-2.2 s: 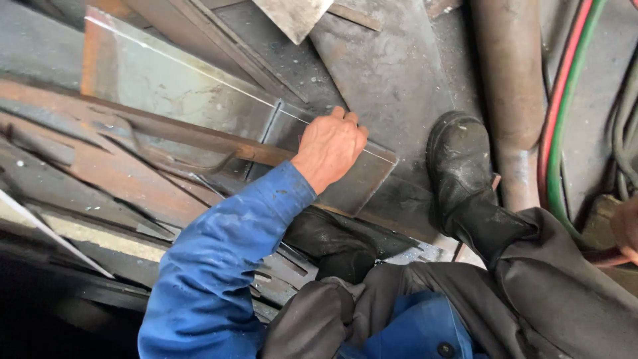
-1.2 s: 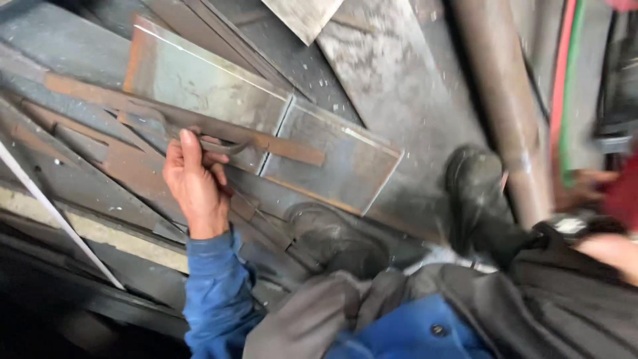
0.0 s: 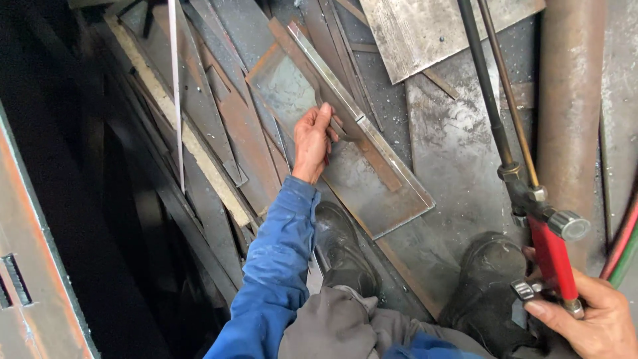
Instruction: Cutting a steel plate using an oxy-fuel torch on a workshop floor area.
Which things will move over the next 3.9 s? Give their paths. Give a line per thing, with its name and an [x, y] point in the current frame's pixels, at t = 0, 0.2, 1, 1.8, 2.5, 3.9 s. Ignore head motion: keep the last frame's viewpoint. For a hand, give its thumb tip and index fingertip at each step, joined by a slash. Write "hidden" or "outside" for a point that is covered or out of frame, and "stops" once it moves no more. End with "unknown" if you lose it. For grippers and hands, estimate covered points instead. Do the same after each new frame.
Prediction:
rusty steel straightedge with handle: [334, 103] [338, 103] [337, 99] [347, 94] [353, 103] [353, 103]
red-handled oxy-fuel cutting torch: [520, 191] [520, 190] [519, 191] [492, 177] [436, 120] [391, 130]
left hand: [326, 105]/[335, 116] [328, 104]/[339, 114] [325, 97]/[336, 105] [331, 102]/[339, 112] [366, 216]/[369, 224] [409, 143]/[393, 121]
right hand: [534, 308]/[537, 265] [532, 307]/[536, 263] [530, 304]/[531, 255] [513, 284]/[512, 238] [463, 228]/[466, 186] [434, 208]/[429, 175]

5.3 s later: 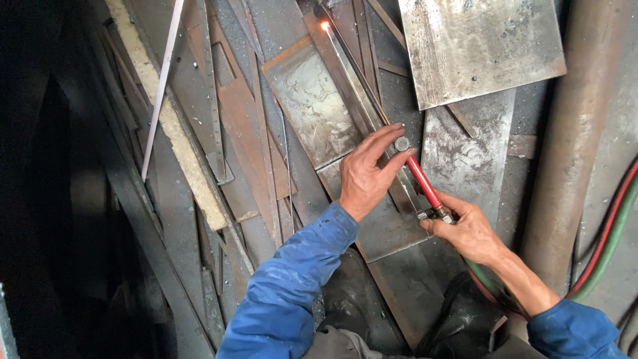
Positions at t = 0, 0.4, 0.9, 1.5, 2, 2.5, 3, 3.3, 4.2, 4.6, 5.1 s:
red-handled oxy-fuel cutting torch: [393, 142] [392, 143] [392, 141] [392, 139] [397, 127] [392, 137] stops
left hand: [411, 154]/[402, 131] [410, 154]/[400, 131] [409, 153]/[399, 131] [410, 150]/[400, 128] [412, 139]/[402, 118] [409, 149]/[399, 129] stops
right hand: [423, 225]/[422, 191] [423, 226]/[421, 192] [423, 225]/[421, 191] [422, 222]/[420, 190] [426, 212]/[423, 183] [422, 222]/[419, 190] stops

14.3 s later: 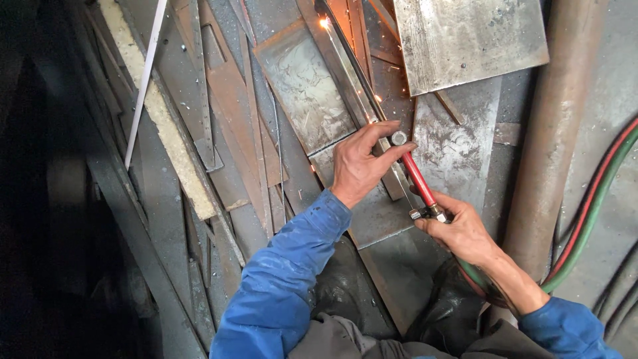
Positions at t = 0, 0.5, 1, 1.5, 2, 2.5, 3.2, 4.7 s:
red-handled oxy-fuel cutting torch: [390, 134] [389, 137] [389, 141] [388, 142] [388, 142] [389, 143] [391, 145] [393, 147]
left hand: [410, 148]/[394, 129] [410, 150]/[395, 132] [409, 155]/[396, 133] [407, 157]/[396, 137] [407, 157]/[396, 136] [409, 158]/[398, 136] [410, 159]/[400, 138] [412, 163]/[400, 140]
right hand: [417, 226]/[412, 194] [416, 228]/[412, 196] [418, 231]/[415, 200] [417, 234]/[413, 204] [416, 235]/[412, 207] [417, 235]/[413, 206] [418, 238]/[415, 208] [418, 242]/[416, 212]

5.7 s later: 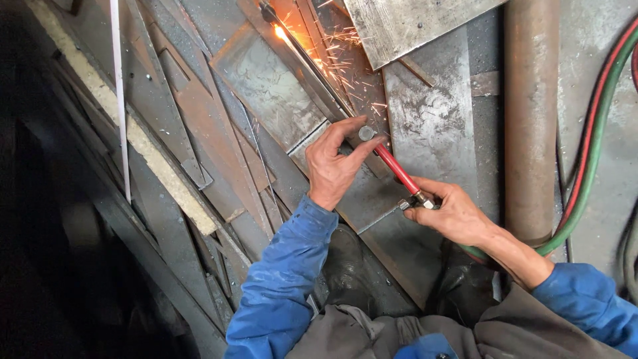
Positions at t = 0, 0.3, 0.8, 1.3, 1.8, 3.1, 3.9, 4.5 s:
right hand: [408, 216]/[401, 187] [408, 215]/[400, 187] [408, 216]/[401, 186] [409, 217]/[402, 187] [410, 218]/[402, 187] [414, 222]/[408, 190] [415, 224]/[411, 193] [416, 226]/[410, 196]

